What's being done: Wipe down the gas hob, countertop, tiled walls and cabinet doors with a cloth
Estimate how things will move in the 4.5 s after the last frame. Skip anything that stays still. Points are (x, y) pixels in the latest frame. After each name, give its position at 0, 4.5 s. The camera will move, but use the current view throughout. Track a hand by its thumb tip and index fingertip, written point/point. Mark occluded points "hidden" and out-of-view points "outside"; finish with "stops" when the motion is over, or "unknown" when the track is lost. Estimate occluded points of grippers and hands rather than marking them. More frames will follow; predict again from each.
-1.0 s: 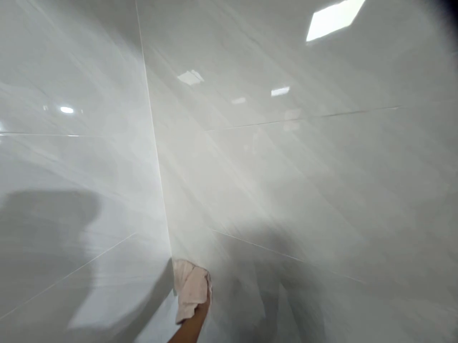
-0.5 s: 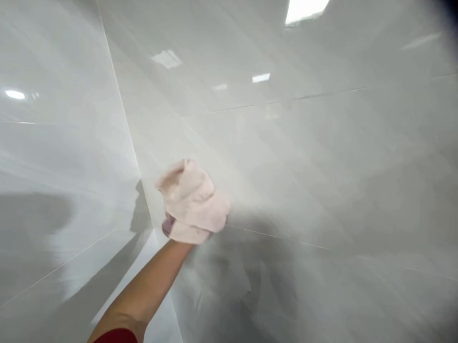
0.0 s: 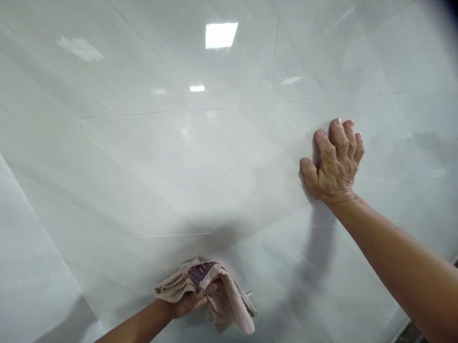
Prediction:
right hand: (302, 161)/(314, 133) (314, 171)/(314, 150)

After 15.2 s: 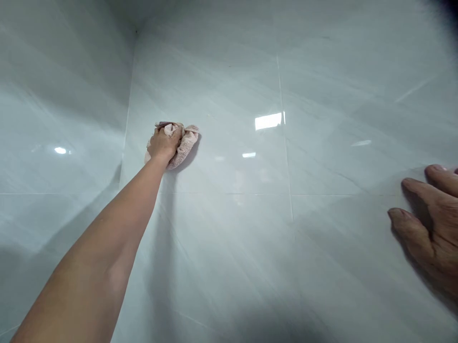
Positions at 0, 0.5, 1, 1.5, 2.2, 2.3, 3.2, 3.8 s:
pale pink cleaning cloth: hidden (317, 157) (219, 129) (300, 158) (205, 123) (224, 123) (201, 134) (221, 133)

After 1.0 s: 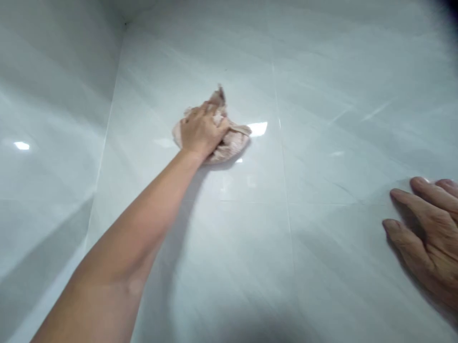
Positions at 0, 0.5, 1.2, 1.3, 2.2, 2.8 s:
pale pink cleaning cloth: (214, 131) (296, 166) (199, 125) (219, 126) (195, 136) (216, 137)
left hand: (227, 113)/(219, 105) (328, 170)/(325, 142) (215, 106)/(204, 99) (249, 111)/(238, 101) (213, 121)/(207, 111) (229, 126)/(226, 110)
right hand: (398, 224)/(395, 185) (396, 226)/(396, 186) (337, 204)/(335, 176) (336, 204)/(334, 176) (334, 205)/(339, 176) (340, 209)/(340, 179)

